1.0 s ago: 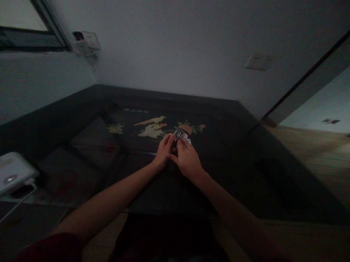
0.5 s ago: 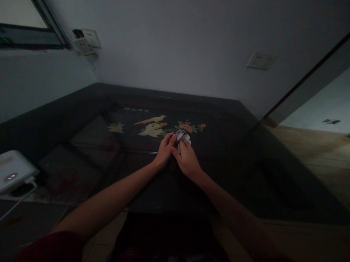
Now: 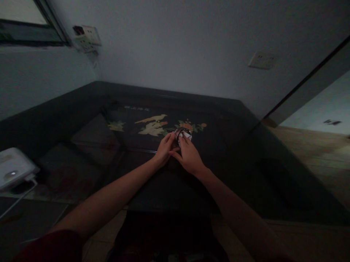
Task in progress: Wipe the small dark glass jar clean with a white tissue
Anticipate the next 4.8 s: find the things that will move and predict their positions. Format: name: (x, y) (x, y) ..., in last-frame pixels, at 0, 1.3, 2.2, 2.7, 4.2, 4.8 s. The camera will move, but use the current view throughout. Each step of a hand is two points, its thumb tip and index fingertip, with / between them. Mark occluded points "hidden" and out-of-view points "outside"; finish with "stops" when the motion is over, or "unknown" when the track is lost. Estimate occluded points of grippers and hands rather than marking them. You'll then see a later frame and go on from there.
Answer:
right hand: (168, 151)/(175, 136) (176, 143)/(176, 142) (175, 143)/(173, 142) (171, 148)/(177, 147) (172, 146)/(174, 145) (171, 147)/(175, 145)

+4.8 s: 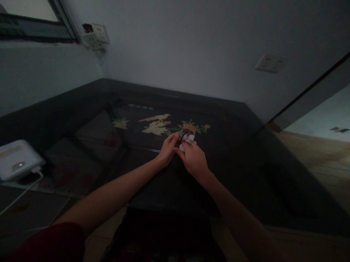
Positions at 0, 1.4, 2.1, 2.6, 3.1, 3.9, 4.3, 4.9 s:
small dark glass jar: (184, 138) (186, 142) (188, 145) (187, 141) (187, 142) (189, 140) (189, 140) (190, 143)
white tissue: (188, 140) (205, 134) (202, 139) (189, 135) (176, 131) (177, 129) (181, 131) (186, 133)
left hand: (180, 133)/(183, 136) (178, 132)/(187, 134) (181, 133)/(190, 137) (181, 131)/(187, 135) (183, 136)/(184, 139) (180, 136)/(176, 119) (182, 140)/(183, 135) (190, 148)/(188, 135)
right hand: (174, 147)/(179, 145) (205, 132)/(211, 123) (194, 137)/(198, 130) (196, 133)/(190, 138) (190, 137)/(185, 139) (196, 134)/(194, 136) (195, 137)/(192, 137) (194, 137)/(190, 137)

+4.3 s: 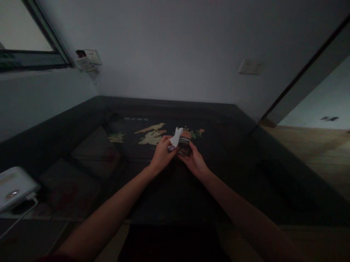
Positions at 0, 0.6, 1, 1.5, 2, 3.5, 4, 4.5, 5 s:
small dark glass jar: (184, 146) (185, 149) (186, 153) (184, 156) (181, 147) (184, 145) (182, 146) (181, 144) (180, 144)
white tissue: (176, 138) (180, 140) (183, 145) (182, 147) (177, 139) (172, 140) (174, 142) (173, 141) hidden
left hand: (178, 147)/(178, 142) (185, 154)/(182, 141) (178, 142)/(185, 140) (179, 147)/(184, 138) (172, 139)/(177, 136) (168, 139)/(172, 138) (176, 142)/(177, 137) (172, 140)/(176, 136) unknown
right hand: (189, 143)/(186, 143) (189, 143)/(185, 144) (187, 144)/(184, 144) (181, 147)/(179, 146) (183, 146)/(182, 142) (187, 143)/(187, 139) (188, 142)/(183, 142) (180, 148)/(183, 141) (179, 150)/(183, 139)

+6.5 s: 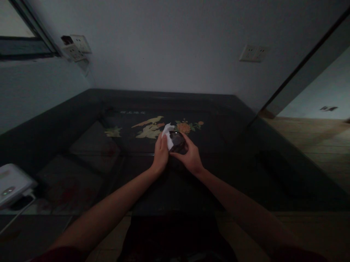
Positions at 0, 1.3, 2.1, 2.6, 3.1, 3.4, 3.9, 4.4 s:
white tissue: (168, 135) (170, 137) (169, 134) (170, 137) (167, 128) (172, 136) (170, 135) (170, 129)
right hand: (170, 153)/(178, 132) (171, 151)/(180, 128) (170, 152)/(178, 130) (171, 151)/(180, 131) (166, 160)/(174, 133) (173, 148)/(181, 129) (170, 152)/(179, 132) (170, 153)/(177, 131)

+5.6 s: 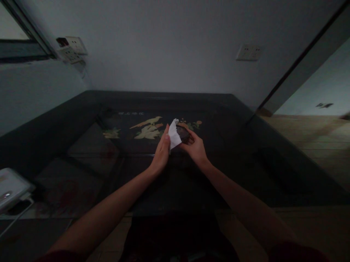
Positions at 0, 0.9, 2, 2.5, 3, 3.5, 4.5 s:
small dark glass jar: (183, 135) (170, 145) (174, 141) (181, 138) (182, 138) (179, 141) (180, 142)
white tissue: (174, 135) (168, 130) (167, 131) (172, 136) (173, 136) (170, 140) (174, 138)
left hand: (169, 134)/(172, 127) (165, 131)/(169, 133) (162, 132)/(167, 131) (170, 138)/(173, 125) (173, 142)/(176, 127) (166, 141)/(175, 132) (173, 140)/(180, 136)
right hand: (175, 143)/(181, 127) (165, 157)/(172, 134) (168, 152)/(175, 133) (174, 145)/(178, 133) (174, 145)/(176, 133) (173, 146)/(173, 138) (171, 148)/(174, 139)

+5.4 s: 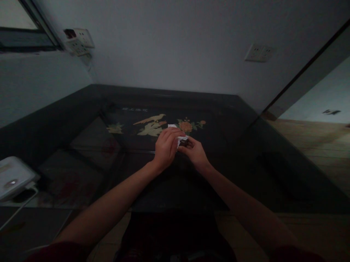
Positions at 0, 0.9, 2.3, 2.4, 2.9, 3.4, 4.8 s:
small dark glass jar: (184, 142) (183, 141) (175, 141) (174, 140) (184, 141) (174, 141) (183, 141)
white tissue: (179, 137) (177, 138) (172, 126) (173, 125) (178, 137) (172, 128) (178, 139)
left hand: (177, 138)/(185, 137) (175, 138)/(182, 134) (165, 125)/(173, 127) (167, 126)/(175, 128) (177, 138)/(184, 134) (168, 125)/(177, 128) (175, 139)/(183, 137)

